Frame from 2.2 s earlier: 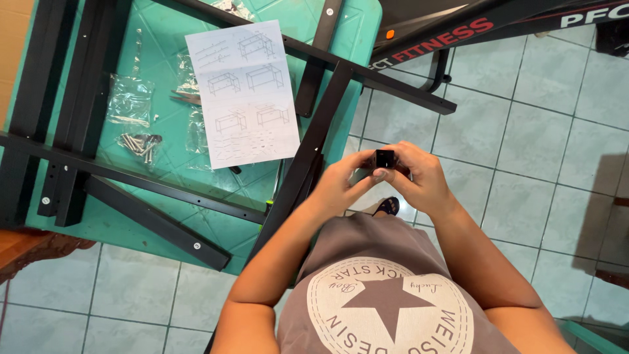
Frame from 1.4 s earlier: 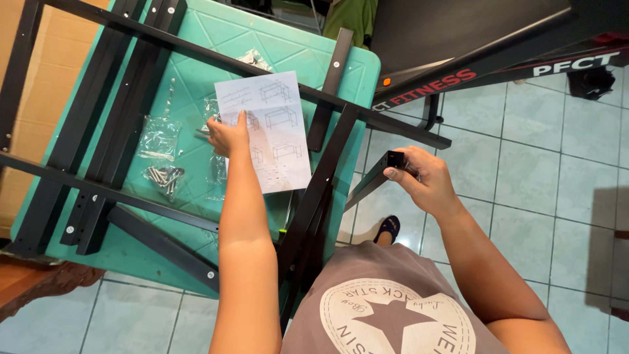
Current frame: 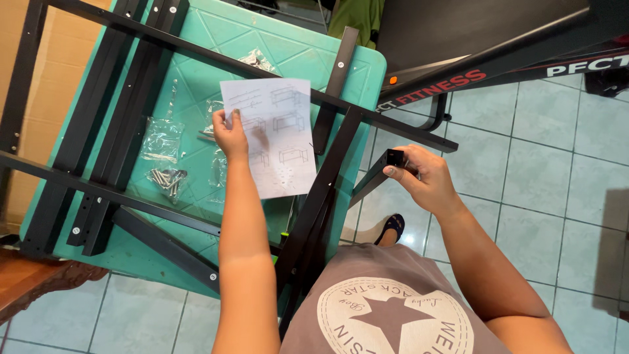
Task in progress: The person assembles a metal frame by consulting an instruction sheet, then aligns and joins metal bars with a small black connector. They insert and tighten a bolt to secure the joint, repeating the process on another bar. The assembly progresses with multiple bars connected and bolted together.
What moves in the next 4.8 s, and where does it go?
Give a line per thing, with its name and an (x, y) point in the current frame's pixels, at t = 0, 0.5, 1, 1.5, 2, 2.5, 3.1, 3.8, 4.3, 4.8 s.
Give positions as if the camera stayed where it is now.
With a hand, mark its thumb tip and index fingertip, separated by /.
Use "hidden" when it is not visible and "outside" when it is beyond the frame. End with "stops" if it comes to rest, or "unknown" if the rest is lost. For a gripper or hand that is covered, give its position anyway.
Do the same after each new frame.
white instruction sheet: (270, 136) (277, 124) (375, 196) (490, 253) (498, 260) (493, 260) (380, 220) (260, 182) (238, 179) (238, 179)
black square metal leg tube: (374, 175) (380, 187) (447, 217) (548, 222) (521, 254) (528, 250) (447, 220) (385, 202) (386, 196) (414, 205)
left hand: (236, 110)/(230, 112) (223, 110)/(213, 106) (306, 164)/(296, 158) (375, 187)/(366, 179) (377, 191)/(368, 182) (369, 189)/(359, 182) (291, 169)/(282, 168) (216, 131)/(206, 127) (231, 133)/(211, 117) (327, 178)/(311, 151)
right hand: (385, 169)/(389, 158) (404, 172)/(408, 161) (540, 219)/(501, 187) (592, 237)/(552, 206) (617, 263)/(568, 225) (607, 271)/(552, 228) (485, 207)/(494, 193) (416, 184)/(418, 170) (412, 182)/(415, 170) (455, 191)/(458, 185)

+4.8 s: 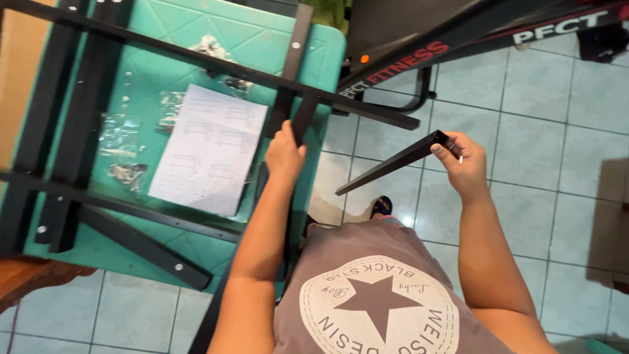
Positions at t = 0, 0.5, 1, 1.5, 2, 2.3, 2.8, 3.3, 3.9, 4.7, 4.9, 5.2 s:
black square metal leg tube: (393, 163) (400, 172) (379, 162) (379, 154) (359, 172) (359, 165) (364, 156) (375, 157) (375, 151) (381, 147) (378, 145) (374, 147)
silver bolt: hidden hidden hidden hidden hidden (373, 150) (385, 153) (388, 156) (383, 148) (382, 134) (382, 137) (380, 145)
silver L-shaped hex key: hidden hidden hidden hidden (397, 170) (396, 155) (407, 159) (410, 171) (406, 155) hidden hidden hidden
left hand: (306, 146)/(286, 120) (361, 161)/(354, 137) (359, 171)/(356, 145) (374, 171)/(368, 142) (370, 171)/(363, 158) (367, 167)/(359, 156) (372, 155)/(365, 144) (381, 152)/(373, 140) (379, 149)/(373, 137) (386, 146)/(378, 135) (385, 143)/(378, 132) (381, 146)/(375, 134)
right hand: (432, 144)/(436, 138) (419, 160)/(423, 152) (393, 164)/(393, 152) (380, 162)/(381, 147) (379, 169)/(375, 151) (385, 152)/(376, 145) (388, 154)/(390, 149) (390, 157)/(395, 157) (386, 152)/(387, 147) (390, 135)/(390, 131) (390, 140)/(391, 136) (387, 147)/(388, 144)

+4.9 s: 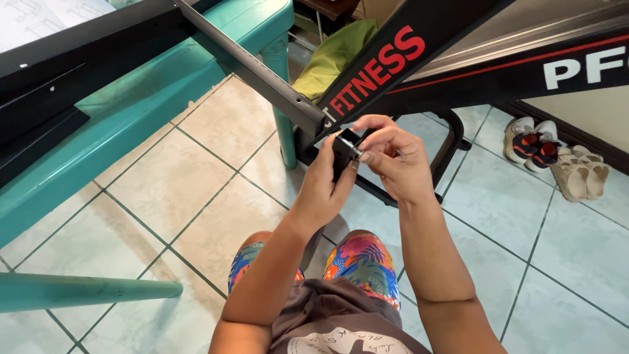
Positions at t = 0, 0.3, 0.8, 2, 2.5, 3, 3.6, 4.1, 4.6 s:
black square metal leg tube: (341, 161) (334, 168) (332, 163) (338, 163) (342, 162) (336, 163) (336, 164) (333, 172) (334, 170)
silver bolt: (351, 147) (343, 160) (341, 151) (346, 149) (348, 149) (345, 148) (344, 142) (347, 139) (349, 136)
silver L-shaped hex key: hidden hidden (385, 188) (397, 172) (393, 165) (390, 156) (397, 162) (386, 181) (385, 178)
left hand: (353, 164)/(347, 135) (347, 172)/(342, 143) (345, 163)/(340, 129) (351, 167)/(340, 138) (356, 166)/(346, 136) (354, 166)/(324, 129) (320, 141)/(343, 133) (324, 140)/(335, 122) (327, 139)/(336, 122)
right hand: (362, 157)/(366, 150) (354, 170)/(357, 163) (353, 160)/(357, 154) (351, 163)/(368, 154) (358, 159)/(357, 130) (356, 156)/(349, 128) (356, 147)/(367, 132) (352, 151)/(363, 142) (354, 146)/(365, 142)

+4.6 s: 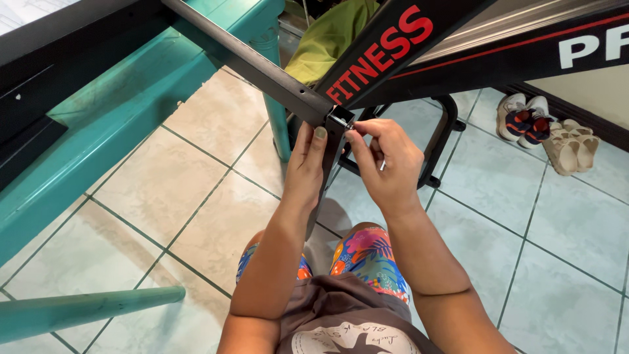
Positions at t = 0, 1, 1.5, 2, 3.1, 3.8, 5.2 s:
black square metal leg tube: (328, 159) (324, 161) (322, 158) (320, 161) (331, 198) (336, 200) (345, 194)
silver bolt: (342, 122) (338, 123) (353, 189) stops
silver L-shaped hex key: (382, 164) (375, 162) hidden hidden (363, 203) (360, 207) (368, 202)
left hand: (319, 128)/(327, 109) (314, 127)/(322, 108) (312, 123)/(316, 102) (308, 124)/(312, 102) (320, 186)/(326, 176) (330, 192)/(336, 172) (339, 204)/(342, 187)
right hand: (348, 133)/(359, 128) (345, 135)/(354, 125) (381, 132)/(375, 124) (365, 159)/(355, 150) (371, 188)/(369, 181) (374, 183)/(369, 186) (379, 200)/(374, 192)

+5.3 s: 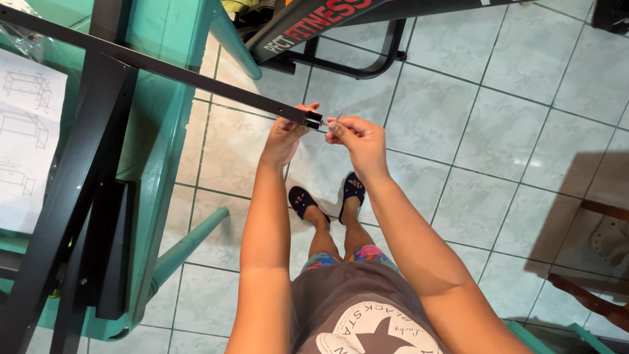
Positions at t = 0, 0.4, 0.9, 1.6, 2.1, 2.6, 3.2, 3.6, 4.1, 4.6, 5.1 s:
black square metal leg tube: (313, 121) (314, 122) (315, 125) (314, 124) (315, 123) (315, 126) (314, 127) (316, 125) (317, 124) (316, 130) (321, 132)
silver L-shaped hex key: (335, 122) (334, 110) (335, 111) (328, 143) (330, 141) (335, 116) (331, 146) (331, 144) (331, 139) (331, 136) (341, 120)
left hand: (310, 129)/(309, 118) (311, 131)/(309, 117) (311, 134)/(311, 118) (310, 133)/(310, 118) (311, 131)/(309, 116) (312, 135)/(312, 120) (311, 135)/(310, 118) (311, 133)/(312, 118) (312, 133)/(311, 119) (311, 139)/(311, 121) (315, 141)/(317, 124)
right hand: (336, 124)/(332, 121) (333, 115)/(339, 103) (330, 131)/(331, 115) (336, 131)/(333, 128) (331, 139)/(330, 128) (334, 113)/(337, 105) (334, 126)/(330, 159) (321, 168)/(320, 153) (330, 142)/(334, 127) (337, 133)/(339, 126) (332, 144)/(345, 106)

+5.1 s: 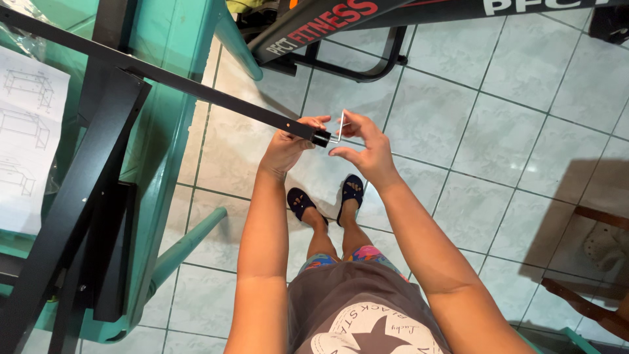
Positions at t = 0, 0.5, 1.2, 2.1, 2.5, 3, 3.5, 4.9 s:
silver L-shaped hex key: (341, 126) (335, 153) (336, 154) (335, 143) (341, 152) (334, 138) stops
right hand: (332, 150)/(345, 113) (341, 138)/(335, 170) (330, 159)/(338, 143) (335, 145)/(336, 141) (343, 137)/(341, 146) (340, 144)/(336, 139) (339, 130)/(341, 130) (337, 148)/(335, 143)

